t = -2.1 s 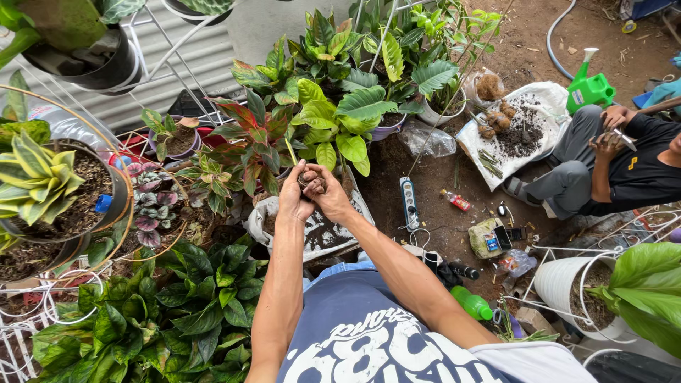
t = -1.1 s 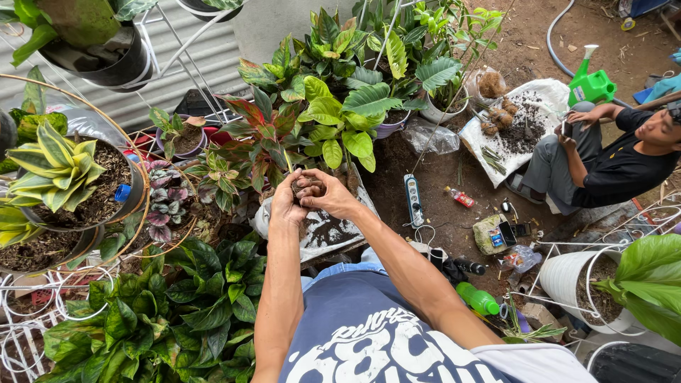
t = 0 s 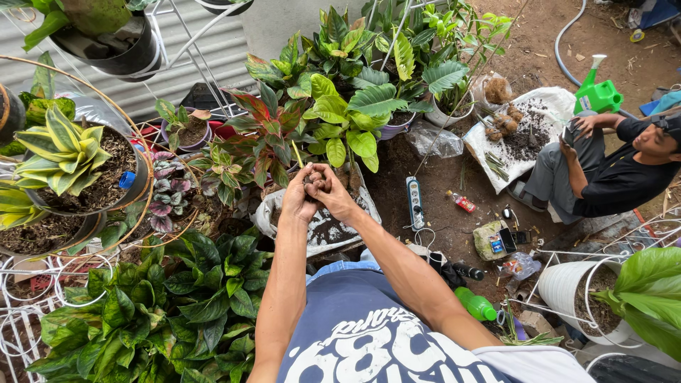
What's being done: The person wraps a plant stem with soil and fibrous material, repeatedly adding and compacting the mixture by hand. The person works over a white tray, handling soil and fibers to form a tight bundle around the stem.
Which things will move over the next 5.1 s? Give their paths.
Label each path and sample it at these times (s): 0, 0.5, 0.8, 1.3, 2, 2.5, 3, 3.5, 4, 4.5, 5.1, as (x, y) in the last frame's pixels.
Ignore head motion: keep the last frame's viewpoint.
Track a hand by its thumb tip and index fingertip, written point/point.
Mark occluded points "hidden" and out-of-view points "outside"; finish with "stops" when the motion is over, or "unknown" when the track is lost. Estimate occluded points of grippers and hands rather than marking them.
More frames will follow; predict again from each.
snake plant cutting with soil ball: (311, 176) (316, 178) (315, 178) (313, 175) (312, 171) (310, 169) (308, 175) (301, 179) (300, 177) (300, 184) (299, 188)
right hand: (305, 187)/(308, 167) (316, 181)/(313, 164) (317, 185)/(313, 167) (310, 184)/(308, 161) (309, 189)/(308, 161) (307, 186)/(312, 160) (309, 195)/(312, 169) (302, 196)/(306, 174) (301, 195)/(305, 169) (309, 194)/(305, 177) (307, 200)/(303, 180)

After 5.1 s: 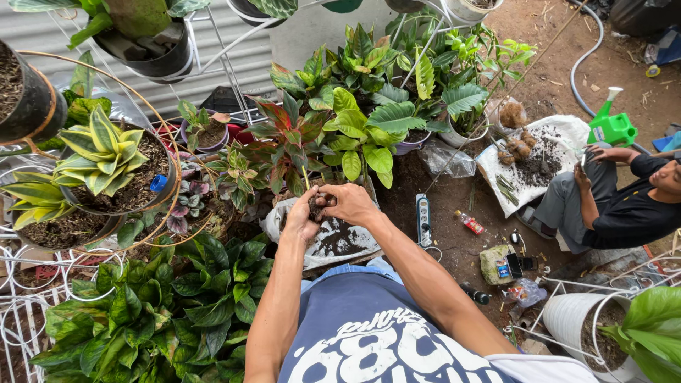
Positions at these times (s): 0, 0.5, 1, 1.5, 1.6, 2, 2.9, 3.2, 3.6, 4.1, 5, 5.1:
snake plant cutting with soil ball: (314, 199) (312, 195) (319, 184) (321, 175) (322, 175) (326, 176) (329, 179) (330, 178) (330, 181) (329, 180) (330, 186) (329, 185)
left hand: (315, 183)/(320, 188) (312, 181)/(316, 187) (319, 171)/(326, 178) (322, 162)/(324, 169) (324, 160)/(328, 167) (329, 162)/(330, 167) (332, 166)/(333, 170) (333, 162)/(336, 169) (336, 167)/(337, 173) (333, 165)/(335, 170) (332, 171)/(337, 177) (331, 169)/(335, 177)
right hand: (322, 211)/(319, 191) (314, 211)/(315, 191) (319, 196)/(319, 177) (320, 184)/(320, 165) (319, 184)/(320, 163) (324, 185)/(324, 165) (328, 191)/(327, 168) (329, 189)/(332, 166) (330, 194)/(331, 173) (327, 197)/(331, 171) (325, 203)/(331, 178) (325, 204)/(330, 179)

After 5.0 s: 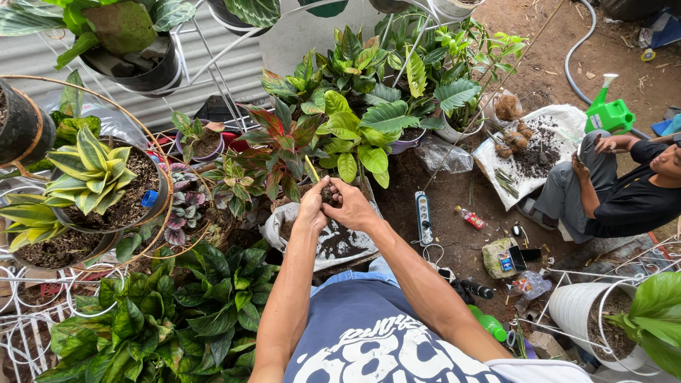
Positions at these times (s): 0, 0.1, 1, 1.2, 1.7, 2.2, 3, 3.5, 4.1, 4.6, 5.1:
right hand: (322, 207)/(326, 181) (321, 207)/(325, 182) (320, 210)/(321, 182) (322, 208)/(322, 182) (328, 213)/(321, 192) (325, 215)/(322, 195) (319, 197)/(316, 181) (324, 189)/(316, 180) (329, 188)/(321, 181) stops

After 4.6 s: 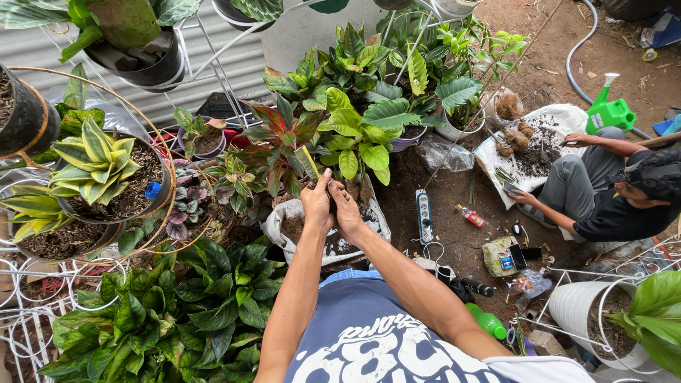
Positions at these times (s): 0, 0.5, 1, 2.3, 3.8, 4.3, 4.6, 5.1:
snake plant cutting with soil ball: (323, 182) (325, 183) (326, 182) (340, 229) (320, 227) (313, 228) (302, 231) (297, 227)
left hand: (327, 171)/(332, 180) (328, 170)/(331, 179) (330, 171)/(336, 180) (321, 219)/(346, 232) (322, 219)/(325, 231) (312, 218)/(317, 227) (302, 223)/(309, 230) (297, 223)/(304, 231)
right hand: (333, 181)/(324, 182) (330, 185)/(323, 181) (336, 184)/(326, 179) (343, 236)/(340, 230) (333, 251)/(332, 222) (343, 228)/(346, 213) (351, 221)/(359, 203) (331, 226)/(343, 204)

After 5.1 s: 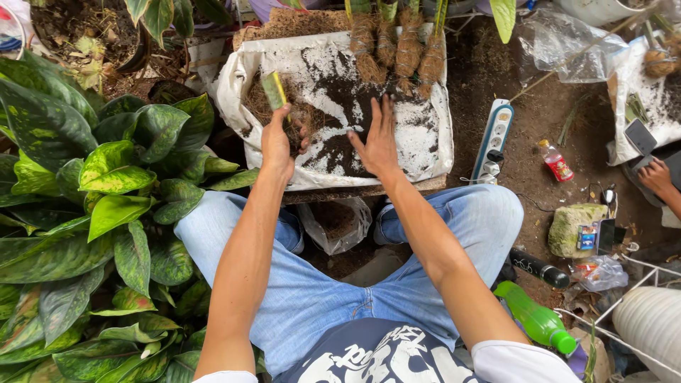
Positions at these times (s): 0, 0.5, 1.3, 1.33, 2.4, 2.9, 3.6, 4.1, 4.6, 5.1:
snake plant cutting with soil ball: (283, 111) (289, 127) (288, 119) (288, 118) (315, 111) (296, 120) (301, 114) (301, 113) (302, 112) (310, 111)
left hand: (285, 103)/(295, 122) (290, 120)/(300, 139) (290, 108)/(300, 127) (292, 108)/(301, 126) (319, 97)/(331, 115) (303, 105)/(316, 118) (278, 100)/(310, 99) (283, 102)/(309, 101) (287, 102)/(313, 99) (295, 100)/(321, 99)
right hand: (343, 125)/(374, 87) (338, 144)/(357, 107) (349, 143)/(363, 107) (349, 144)/(367, 107) (360, 155)/(347, 129) (345, 120)/(346, 110) (310, 125)/(305, 114) (304, 128)/(298, 116) (312, 132)/(300, 116) (320, 130)/(305, 116)

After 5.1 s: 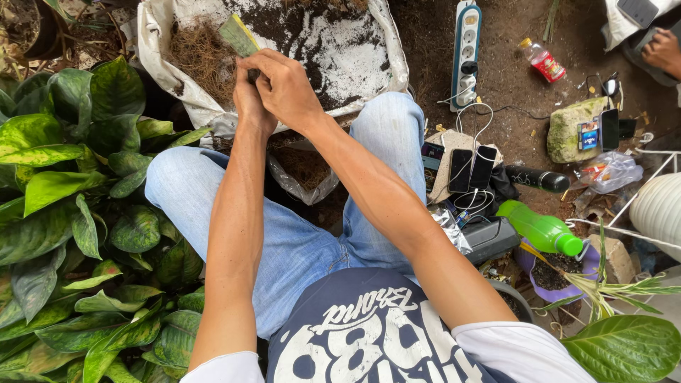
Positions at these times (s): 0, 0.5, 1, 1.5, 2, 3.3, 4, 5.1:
snake plant cutting with soil ball: (248, 55) (262, 56) (264, 52) (278, 49) (276, 48) (261, 51) (281, 48) (252, 41)
left hand: (233, 49)/(262, 44) (239, 43)/(269, 37) (252, 33)/(283, 54) (264, 32)/(287, 55) (257, 28)/(286, 56) (234, 33)/(276, 51) (259, 41)/(289, 66) (232, 24)/(267, 42)
right hand: (257, 71)/(237, 58) (272, 39)/(273, 19) (267, 49)/(259, 58) (271, 45)/(265, 43) (268, 47)/(261, 47) (255, 57)/(250, 54) (276, 47)/(258, 58) (297, 47)/(308, 32)

